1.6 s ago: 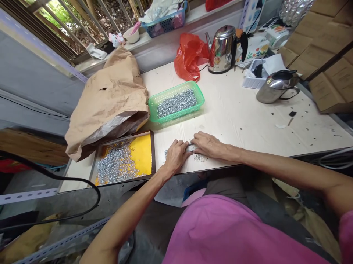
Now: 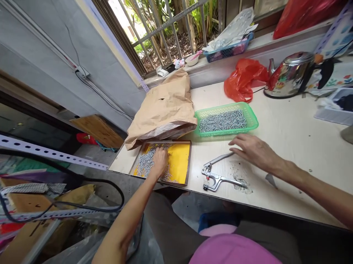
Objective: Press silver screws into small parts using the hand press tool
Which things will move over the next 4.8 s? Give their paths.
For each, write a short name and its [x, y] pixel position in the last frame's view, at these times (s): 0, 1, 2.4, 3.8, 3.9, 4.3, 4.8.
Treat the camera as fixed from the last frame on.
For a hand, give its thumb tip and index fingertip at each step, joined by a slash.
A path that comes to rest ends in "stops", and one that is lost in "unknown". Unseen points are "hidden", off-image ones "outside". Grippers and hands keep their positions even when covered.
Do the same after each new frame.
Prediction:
silver hand press pliers: [218, 175] [217, 171] [219, 171] [228, 169] [223, 172] [217, 177] [217, 179]
left hand: [167, 154]/[168, 156] [213, 176]/[208, 180] [210, 179]/[207, 184] [235, 183]/[237, 175] [238, 190]/[244, 183] [245, 208]/[249, 201] [167, 159]/[169, 162]
right hand: [232, 148]/[230, 147] [236, 183]/[235, 181] [232, 182]/[228, 156] [238, 172]/[240, 168] [239, 164]/[240, 163] [212, 176]/[214, 177] [213, 138]/[211, 140]

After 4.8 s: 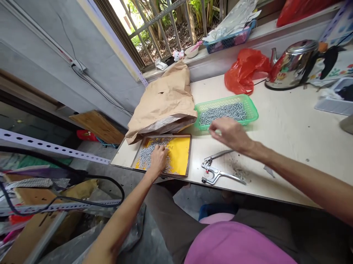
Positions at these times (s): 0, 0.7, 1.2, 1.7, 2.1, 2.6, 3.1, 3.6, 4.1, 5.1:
silver hand press pliers: [216, 169] [218, 166] [219, 166] [218, 165] [220, 165] [231, 168] [230, 162] [215, 164] [215, 165] [215, 161]
left hand: [167, 153]/[169, 155] [209, 170]/[205, 174] [211, 173]/[205, 178] [210, 173]/[205, 177] [209, 171]/[205, 173] [232, 178]/[233, 163] [232, 171]/[230, 165] [234, 176]/[237, 172] [169, 160]/[171, 161] [199, 164]/[199, 166]
right hand: [212, 130]/[211, 132] [231, 175]/[231, 176] [232, 176]/[232, 174] [234, 178]/[224, 152] [235, 174]/[226, 158] [236, 176]/[235, 165] [233, 167]/[233, 160] [216, 153]/[216, 152] [202, 157]/[202, 159] [231, 169]/[231, 171]

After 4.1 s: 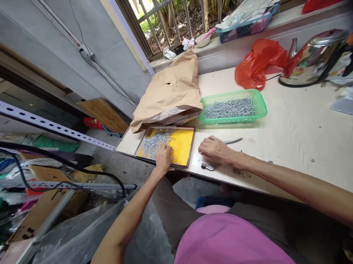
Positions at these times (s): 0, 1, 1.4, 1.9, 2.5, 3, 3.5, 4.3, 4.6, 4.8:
silver hand press pliers: [215, 158] [216, 154] [218, 154] [219, 154] [217, 153] [228, 153] [228, 151] [215, 156] [214, 157] [215, 162]
left hand: [171, 150]/[173, 151] [200, 155]/[200, 157] [208, 159]/[205, 163] [208, 160]/[205, 164] [210, 160]/[204, 165] [228, 160]/[231, 146] [230, 154]/[227, 151] [242, 175]/[245, 166] [240, 177]/[242, 168] [232, 174]/[237, 166]
right hand: [203, 149]/[204, 151] [231, 163]/[231, 165] [232, 162]/[233, 165] [231, 164]/[231, 159] [229, 162]/[230, 147] [233, 163]/[232, 146] [234, 152]/[235, 153] [216, 149]/[215, 149] [202, 162]/[204, 165] [198, 148]/[196, 148]

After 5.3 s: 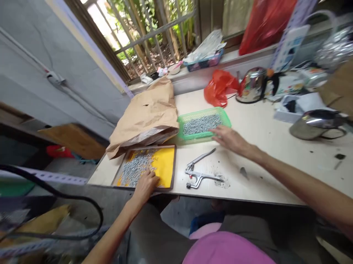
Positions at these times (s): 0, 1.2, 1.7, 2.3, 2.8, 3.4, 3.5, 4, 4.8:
silver hand press pliers: [200, 172] [207, 170] [208, 170] [208, 170] [207, 171] [215, 168] [216, 168] [219, 169] [205, 176]
left hand: [159, 179]/[159, 183] [206, 180]/[198, 184] [207, 183]/[199, 186] [208, 185]/[198, 186] [208, 185]/[198, 186] [213, 176]/[212, 165] [216, 176]/[215, 161] [218, 172]/[217, 170] [228, 208]/[233, 203]
right hand: [215, 136]/[211, 132] [227, 173]/[226, 176] [228, 172]/[227, 175] [227, 173]/[226, 175] [220, 177]/[210, 156] [219, 174]/[212, 158] [221, 176]/[214, 159] [222, 169]/[223, 170] [198, 180]/[202, 182]

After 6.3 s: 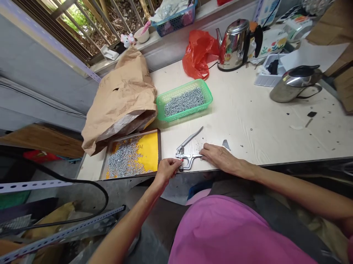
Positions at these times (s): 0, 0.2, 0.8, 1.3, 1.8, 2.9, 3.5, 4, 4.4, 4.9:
silver hand press pliers: [190, 153] [190, 153] [189, 153] [191, 152] [200, 150] [185, 158] [185, 158] [185, 158] [185, 158] [187, 156]
left hand: [184, 160]/[180, 167] [185, 162]/[181, 167] [185, 163]/[181, 168] [189, 160]/[187, 153] [199, 156]/[198, 148] [204, 192]/[208, 185] [139, 160]/[144, 160] [151, 155]/[151, 156] [144, 161]/[142, 162] [182, 164]/[179, 166]
right hand: [203, 156]/[204, 158] [202, 156]/[204, 158] [201, 159]/[193, 138] [200, 155]/[194, 143] [204, 153]/[204, 149] [182, 166]/[184, 166] [185, 106]/[183, 103] [146, 154]/[150, 153] [142, 157]/[141, 155] [202, 162]/[200, 159]

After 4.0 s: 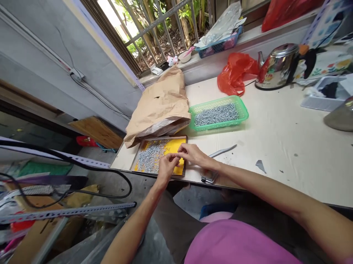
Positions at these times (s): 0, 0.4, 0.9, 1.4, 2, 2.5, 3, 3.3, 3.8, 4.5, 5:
silver hand press pliers: [215, 164] [215, 164] [215, 165] [216, 164] [217, 164] [217, 163] [229, 161] [228, 160] [217, 164] [211, 166] [211, 166]
left hand: [180, 156]/[178, 157] [174, 160]/[170, 160] [208, 171]/[204, 173] [213, 172]/[206, 175] [215, 175]/[205, 177] [210, 172]/[204, 176] [227, 169]/[227, 157] [226, 165]/[224, 163] [231, 179]/[237, 172] [184, 161]/[187, 158] [180, 153]/[183, 156]
right hand: [177, 154]/[179, 154] [171, 156]/[170, 154] [229, 175]/[227, 172] [233, 171]/[231, 173] [231, 176]/[223, 149] [230, 169]/[230, 158] [231, 170]/[231, 160] [229, 162]/[231, 165] [229, 149]/[230, 151] [196, 164]/[197, 165] [215, 139]/[215, 138]

